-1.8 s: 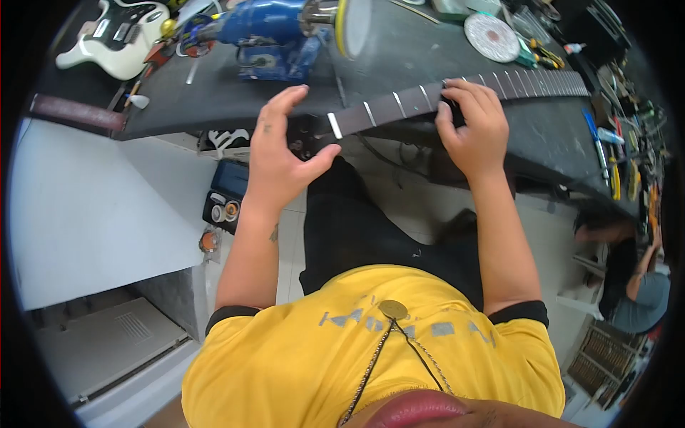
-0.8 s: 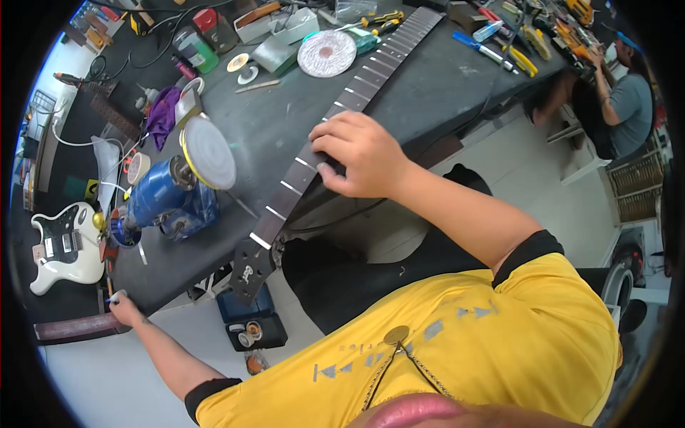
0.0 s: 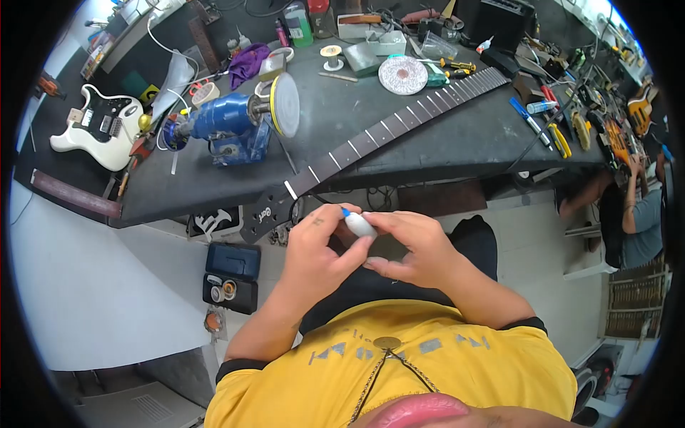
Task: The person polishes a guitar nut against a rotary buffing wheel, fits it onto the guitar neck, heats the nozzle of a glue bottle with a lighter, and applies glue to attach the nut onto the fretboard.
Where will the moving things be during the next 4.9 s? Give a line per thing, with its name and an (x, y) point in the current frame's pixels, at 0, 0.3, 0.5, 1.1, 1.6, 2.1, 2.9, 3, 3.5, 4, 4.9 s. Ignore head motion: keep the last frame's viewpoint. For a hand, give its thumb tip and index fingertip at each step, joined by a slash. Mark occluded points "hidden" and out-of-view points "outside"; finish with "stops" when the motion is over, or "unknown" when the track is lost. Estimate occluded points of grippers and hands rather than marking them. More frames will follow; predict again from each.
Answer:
dark guitar neck with black headstock and white nut: (377, 136) (377, 136) (377, 136) (377, 136) (377, 136) (377, 136) (364, 143) (363, 143) (341, 110) (333, 113) (337, 115)
white glue bottle with blue nozzle: (359, 224) (400, 218) (428, 208) (440, 187) (439, 194) (431, 193) (409, 197) (411, 201) (412, 196) (328, 87) (310, 63)
blue bench grinder with yellow disc: (229, 121) (229, 121) (229, 121) (234, 118) (236, 104) (236, 89) (227, 100) stops
left hand: (366, 240)/(356, 215) (375, 242)/(368, 201) (255, 167)/(245, 131) (215, 146)/(233, 88) (220, 125)/(231, 79) (221, 105)/(233, 65) (294, 201)/(286, 190) (291, 196)/(284, 185) (264, 154)/(260, 143) (263, 152)/(259, 142) (186, 196)/(208, 141)
right hand: (372, 258)/(368, 218) (405, 237)/(406, 210) (427, 227)/(430, 202) (438, 203)/(437, 187) (436, 208)/(435, 194) (426, 205)/(425, 191) (407, 211)/(404, 197) (409, 212)/(407, 199) (408, 206)/(406, 193) (322, 99)/(319, 87) (300, 69)/(295, 65)

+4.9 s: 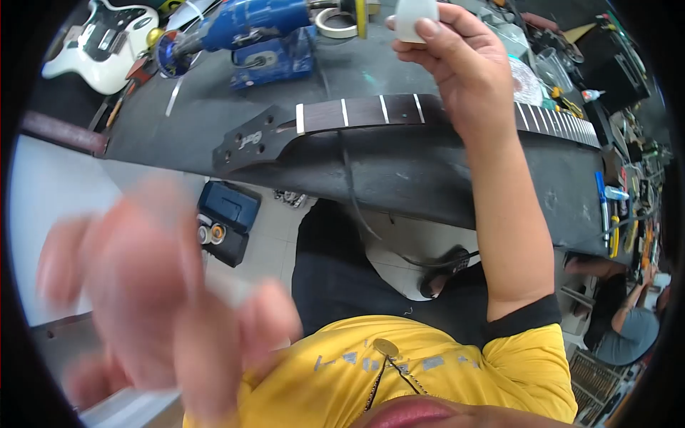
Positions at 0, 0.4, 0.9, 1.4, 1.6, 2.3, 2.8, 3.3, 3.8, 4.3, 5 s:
white glue bottle with blue nozzle: (415, 16) (418, 11) (392, 27) (363, 45) (361, 48) (365, 65) (369, 65) (382, 67) (387, 76) (386, 89) (382, 91)
left hand: outside (283, 140)/(284, 113) (293, 143)/(294, 114) (290, 140)/(296, 119) (290, 137)/(296, 120) (288, 143)/(297, 123) (297, 138)/(296, 121) (299, 139)/(294, 123) (300, 138)/(294, 123) (296, 138)/(296, 120) (302, 140)/(298, 121)
right hand: (419, 24)/(405, 11) (432, 19)/(413, 10) (407, 31)/(387, 19) (360, 44)/(357, 37) (358, 45)/(354, 40) (363, 46)/(355, 43) (358, 46)/(353, 44) (372, 55)/(363, 49) (397, 83)/(381, 65) (398, 93)/(379, 78) (391, 94)/(377, 84)

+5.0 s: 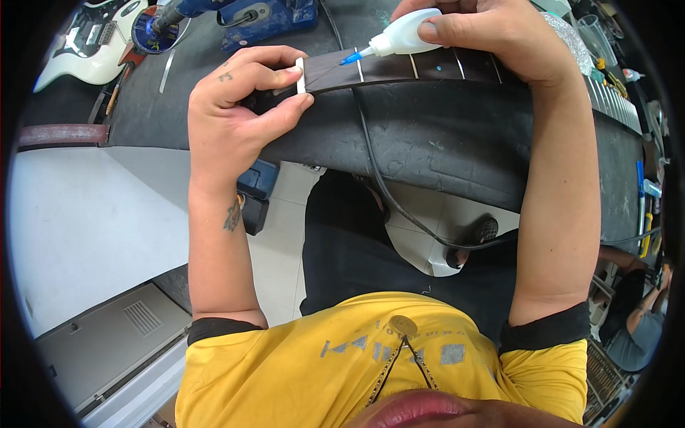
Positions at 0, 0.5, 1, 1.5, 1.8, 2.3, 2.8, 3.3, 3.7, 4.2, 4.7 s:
dark guitar neck with black headstock and white nut: (460, 63) (459, 63) (460, 62) (460, 62) (460, 62) (461, 61) (461, 61) (461, 61) (465, 61) (493, 59) (500, 68)
white glue bottle with blue nozzle: (407, 34) (405, 32) (402, 28) (401, 27) (401, 27) (395, 24) (398, 22) (400, 20) outside (517, 239) (464, 310)
right hand: (421, 37)/(399, 26) (419, 34)/(397, 23) (401, 22)/(388, 14) unknown

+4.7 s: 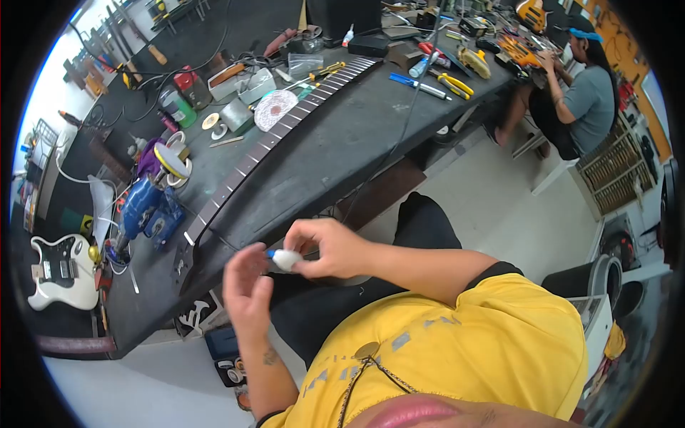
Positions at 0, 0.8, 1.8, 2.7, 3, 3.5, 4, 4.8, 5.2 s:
white glue bottle with blue nozzle: (286, 259) (156, 312) (123, 301) (110, 241) (105, 311) (108, 322) (111, 315) stops
yellow lighter: hidden hidden (118, 227) (118, 237) (109, 296) (106, 308) stops
left hand: (261, 274)/(248, 250) (158, 308)/(152, 300) (124, 296)/(120, 297) (118, 243)/(112, 242) (112, 301)/(108, 307) (107, 316)/(104, 315) (112, 309)/(110, 307) stops
right hand: (295, 268)/(292, 252) (320, 191)/(331, 189) (355, 21)/(370, 23) (261, 181)/(261, 181) (138, 316)/(124, 312) (97, 301)/(107, 312) stops

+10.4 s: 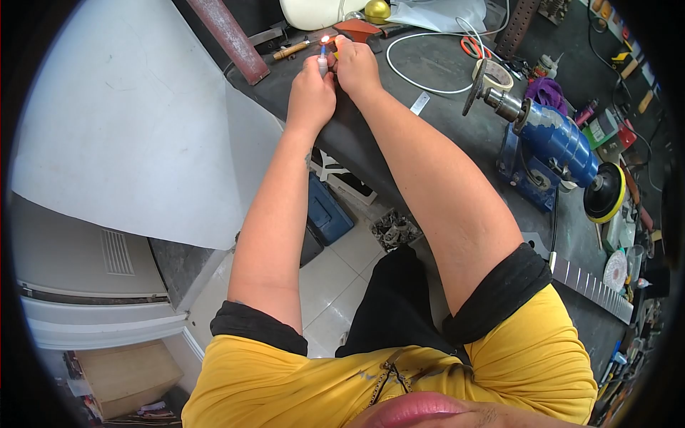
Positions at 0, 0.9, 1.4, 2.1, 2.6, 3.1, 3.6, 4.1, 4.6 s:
white glue bottle with blue nozzle: (322, 64) (323, 66) (326, 66) (318, 63) (316, 66) (331, 74) (330, 78) (519, 295) (586, 334)
yellow lighter: (336, 53) (339, 52) (344, 50) (358, 48) (439, 204) (607, 227) (592, 235) stops
left hand: (330, 72)/(326, 62) (331, 74)/(324, 63) (331, 75)/(327, 63) (326, 68)/(322, 57) (326, 68)/(316, 59) (343, 82)/(330, 73) (342, 87)/(326, 77) (526, 295)/(519, 285) (574, 354)/(583, 333)
right hand: (338, 36)/(328, 61) (342, 35)/(331, 57) (349, 33)/(335, 57) (367, 31)/(343, 53) (448, 214)/(446, 201) (606, 238)/(609, 233) (611, 241)/(614, 235) (540, 366)/(563, 357) (571, 341)/(588, 333)

